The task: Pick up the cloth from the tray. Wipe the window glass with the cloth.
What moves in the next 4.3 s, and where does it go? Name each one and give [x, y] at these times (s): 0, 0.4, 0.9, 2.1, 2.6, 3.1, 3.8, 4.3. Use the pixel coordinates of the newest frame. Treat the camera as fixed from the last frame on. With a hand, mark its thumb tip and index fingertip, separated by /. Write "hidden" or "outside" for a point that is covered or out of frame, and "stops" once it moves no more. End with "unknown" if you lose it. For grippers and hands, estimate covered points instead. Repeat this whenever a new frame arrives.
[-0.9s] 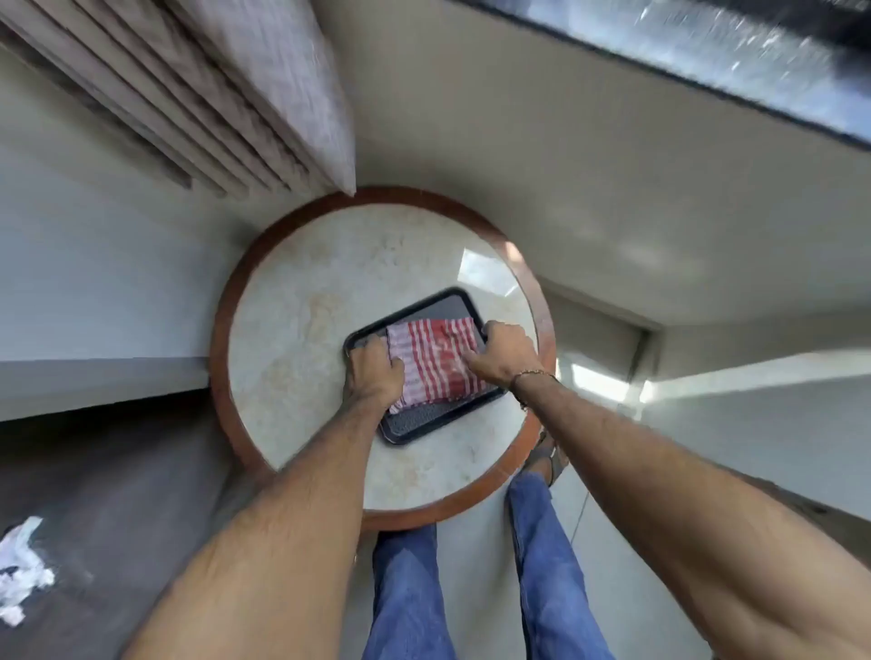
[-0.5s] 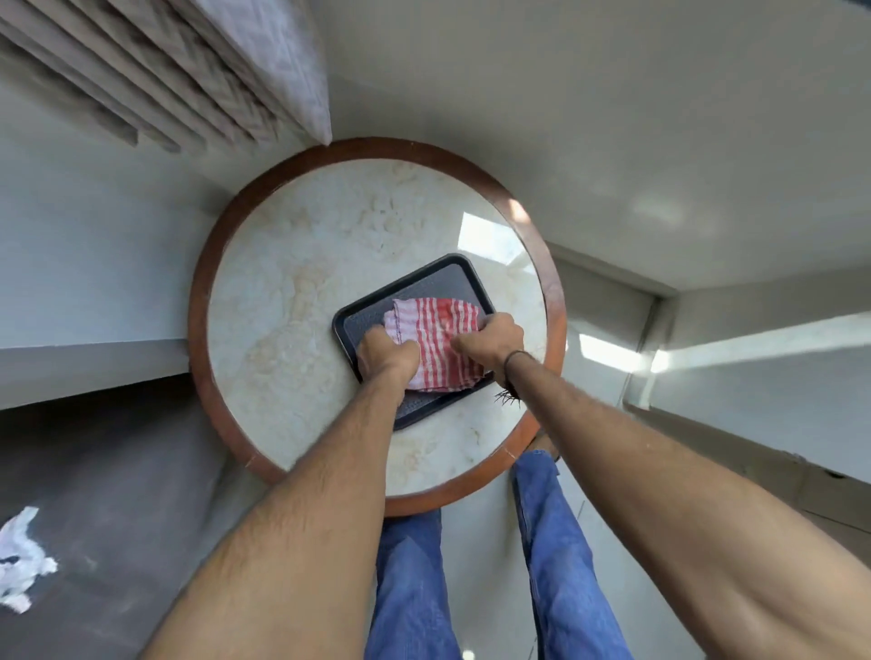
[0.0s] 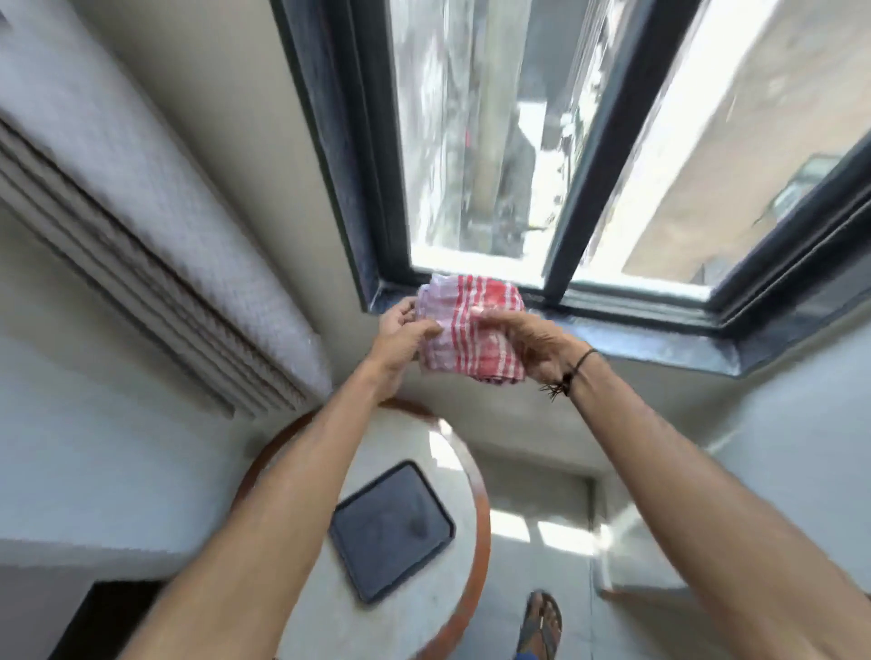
red and white striped cloth: [471, 328] outside outside outside outside outside outside [727, 166]
left hand: [442, 323]/[445, 305] outside outside outside outside outside outside [681, 30]/outside
right hand: [475, 306]/[470, 308] outside outside outside [612, 10]/outside outside outside [759, 121]/[708, 131]

